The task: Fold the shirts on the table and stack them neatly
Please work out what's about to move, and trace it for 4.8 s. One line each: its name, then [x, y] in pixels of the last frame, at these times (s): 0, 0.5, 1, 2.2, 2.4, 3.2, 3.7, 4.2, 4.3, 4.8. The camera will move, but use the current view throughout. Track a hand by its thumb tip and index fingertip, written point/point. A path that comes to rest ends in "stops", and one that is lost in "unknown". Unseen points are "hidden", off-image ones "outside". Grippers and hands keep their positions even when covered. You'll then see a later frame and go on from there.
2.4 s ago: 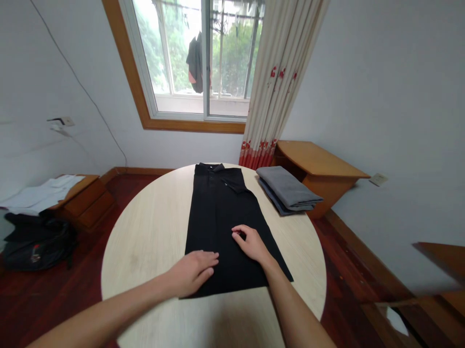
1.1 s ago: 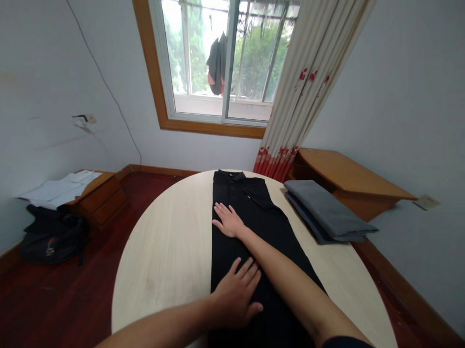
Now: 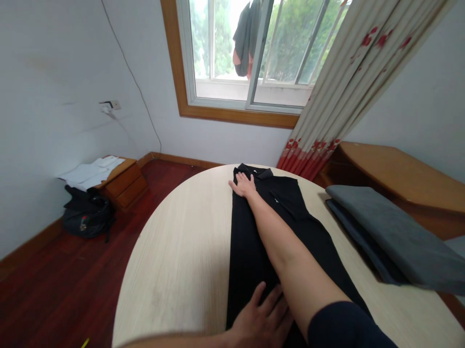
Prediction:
black polo shirt: [287, 220] [287, 220] [287, 220] [295, 289] [291, 293] [268, 304] [266, 309] [263, 324] [264, 328] [259, 327]
left hand: outside/[298, 311] [280, 309]/[283, 300] [251, 257]/[253, 248] [238, 278]/[236, 262] [230, 271]/[231, 259] [250, 282]/[243, 253] outside outside outside outside
right hand: [230, 180]/[236, 174] [236, 238]/[233, 221] outside/[238, 305] [336, 285]/[331, 274] [341, 303]/[333, 288] [310, 315]/[302, 300] [321, 317]/[303, 284] [300, 312]/[286, 287] [300, 308]/[287, 287] [304, 288]/[295, 267]

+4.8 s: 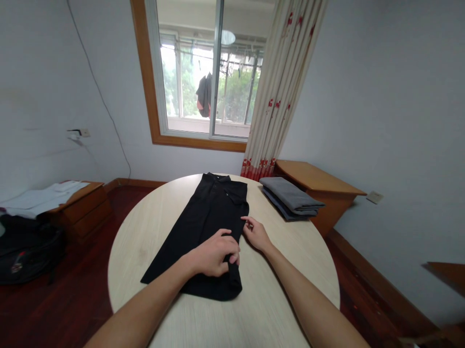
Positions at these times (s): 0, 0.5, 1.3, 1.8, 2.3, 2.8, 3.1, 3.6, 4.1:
black polo shirt: [211, 225] [214, 223] [228, 231] [230, 235] [226, 233] [223, 232] [221, 234] [221, 233] [222, 240]
left hand: [228, 264]/[233, 266] [216, 254]/[222, 241] [198, 250]/[197, 234] [223, 234]/[217, 234] [241, 272]/[264, 265] [267, 300]/[264, 291] [268, 312]/[265, 306] [217, 241]/[218, 226] [215, 257]/[217, 232]
right hand: [243, 224]/[239, 218] [233, 239]/[227, 238] [265, 226]/[268, 229] [262, 245]/[256, 241] [255, 229]/[254, 231] [249, 219]/[245, 214] [234, 232]/[230, 217] [235, 237]/[233, 224] [235, 240]/[236, 235]

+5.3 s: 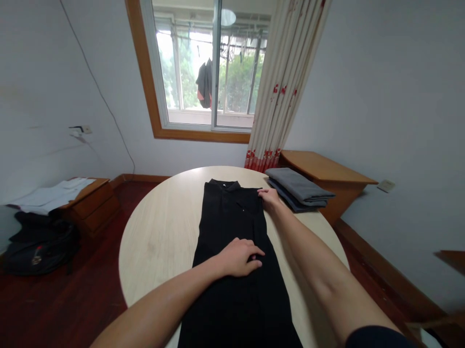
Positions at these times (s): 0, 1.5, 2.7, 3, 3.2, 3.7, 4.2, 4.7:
black polo shirt: [234, 249] [232, 251] hidden hidden [230, 218] [231, 221] [233, 240] [232, 234]
left hand: [261, 266]/[265, 257] [238, 236]/[241, 241] [230, 229]/[224, 217] [230, 229]/[225, 217] [230, 230]/[226, 217] [229, 230]/[226, 217] [225, 223]/[219, 212] [226, 210]/[219, 201]
right hand: [258, 195]/[256, 192] [234, 208]/[238, 196] unknown

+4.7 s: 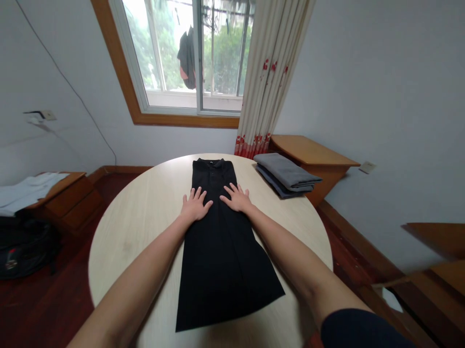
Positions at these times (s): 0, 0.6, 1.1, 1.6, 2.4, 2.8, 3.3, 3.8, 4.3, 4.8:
black polo shirt: [219, 224] [220, 211] [221, 209] [220, 208] [219, 208] [219, 208] [219, 208] [219, 207] [220, 227] [216, 220]
left hand: [212, 201]/[205, 192] [206, 187]/[205, 186] [225, 228]/[225, 224] [248, 261]/[245, 260] [229, 231]/[231, 229] [230, 242]/[232, 225] [190, 218]/[195, 213] [191, 234]/[205, 229] [198, 255]/[204, 262] [187, 201]/[186, 203]
right hand: [220, 196]/[224, 187] [230, 190]/[230, 184] [236, 206]/[233, 206] [239, 206]/[235, 206] [234, 212]/[232, 202] [231, 214]/[231, 201] [250, 207]/[244, 199] [249, 228]/[238, 217] [251, 247]/[248, 248] [239, 201]/[241, 198]

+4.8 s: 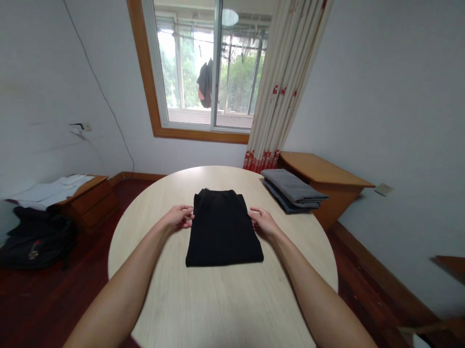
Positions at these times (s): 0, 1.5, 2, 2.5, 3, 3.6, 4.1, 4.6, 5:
black polo shirt: [222, 227] [229, 251] stops
left hand: [197, 207]/[196, 209] [210, 207]/[206, 206] [206, 209]/[200, 208] [203, 204]/[201, 198] [207, 210]/[203, 200] [203, 208]/[204, 197] [221, 221]/[217, 208] [207, 221]/[200, 210] [199, 237]/[201, 228]
right hand: [245, 211]/[248, 209] [243, 209]/[242, 204] [246, 213]/[242, 206] [248, 209]/[245, 200] [245, 208]/[244, 203] [242, 206]/[241, 199] [229, 219]/[229, 207] [245, 215]/[248, 204] [255, 231]/[250, 223]

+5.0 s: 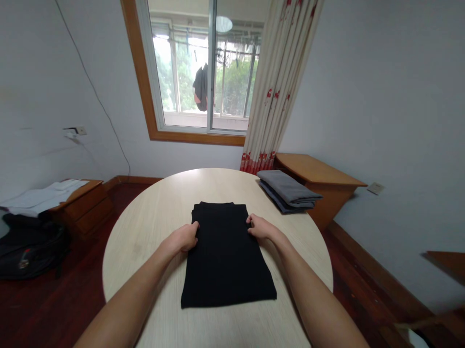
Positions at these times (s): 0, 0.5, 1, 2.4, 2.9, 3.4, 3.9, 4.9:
black polo shirt: [225, 249] [225, 225] [224, 219] [222, 212] [223, 213] [225, 223] stops
left hand: [196, 239]/[198, 230] [216, 218]/[218, 213] [211, 223]/[209, 214] [202, 205]/[197, 202] [205, 217]/[201, 207] [206, 220]/[200, 210] [203, 219]/[203, 208] [212, 215]/[207, 206]
right hand: [251, 232]/[247, 224] [238, 209]/[239, 201] [237, 218]/[240, 210] unknown

